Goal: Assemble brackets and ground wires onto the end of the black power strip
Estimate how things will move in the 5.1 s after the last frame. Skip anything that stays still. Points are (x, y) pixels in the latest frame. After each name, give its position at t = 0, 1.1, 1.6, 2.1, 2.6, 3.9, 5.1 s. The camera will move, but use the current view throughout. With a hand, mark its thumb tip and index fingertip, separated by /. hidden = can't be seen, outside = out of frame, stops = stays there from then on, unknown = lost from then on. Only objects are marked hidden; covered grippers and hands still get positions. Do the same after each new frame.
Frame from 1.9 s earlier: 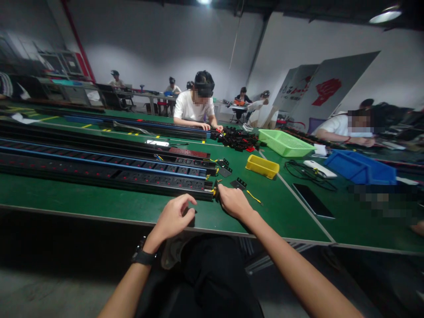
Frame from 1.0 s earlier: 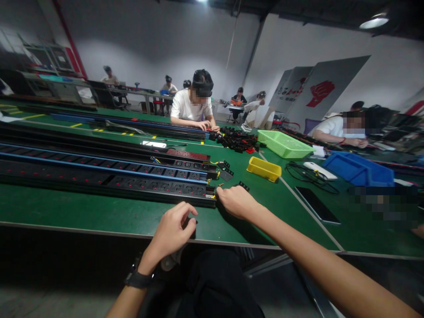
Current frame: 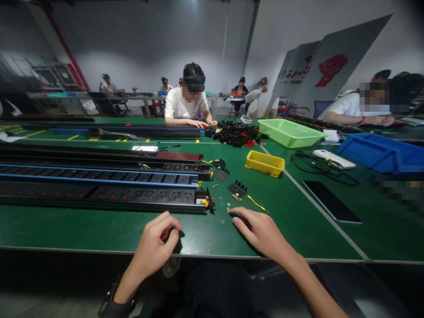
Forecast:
small brass screw: (236, 198) (236, 198) (236, 198) (236, 198) (236, 198) (242, 204) (244, 211)
left hand: (175, 229)/(179, 233) (173, 223)/(168, 236) stops
right hand: (236, 218)/(229, 213) (250, 215)/(248, 225) (250, 215)/(248, 225) (251, 215)/(248, 225) (251, 215)/(249, 226) (250, 212)/(241, 204) (249, 210)/(243, 208)

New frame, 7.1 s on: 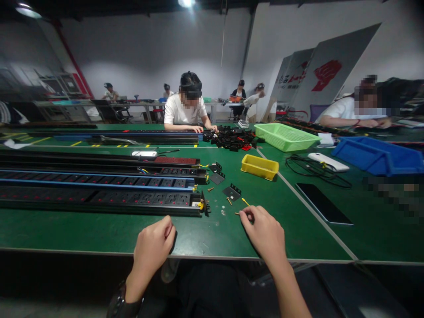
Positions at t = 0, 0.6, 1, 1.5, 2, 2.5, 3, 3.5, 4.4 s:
small brass screw: (237, 214) (231, 217) (231, 217) (208, 221) (176, 225) (191, 183) (184, 180) (189, 185) (192, 188)
left hand: (169, 225)/(164, 237) (171, 227)/(169, 238) (228, 230)/(218, 230) (230, 223)/(225, 225) (191, 230)/(185, 233) (191, 182)/(187, 183) (181, 176)/(179, 179) (189, 181)/(185, 184) (192, 185)/(190, 187)
right hand: (242, 212)/(244, 216) (249, 206)/(253, 223) stops

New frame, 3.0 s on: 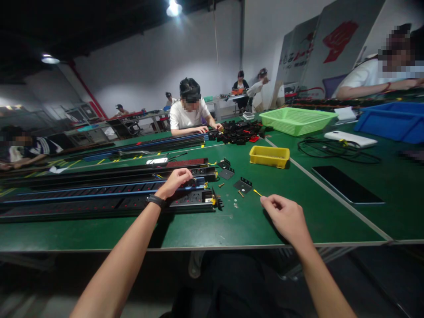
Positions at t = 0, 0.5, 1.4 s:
small brass screw: (194, 179) (200, 184) (204, 186)
left hand: (191, 176)/(190, 179) (199, 179)/(196, 183) (203, 183)/(201, 185)

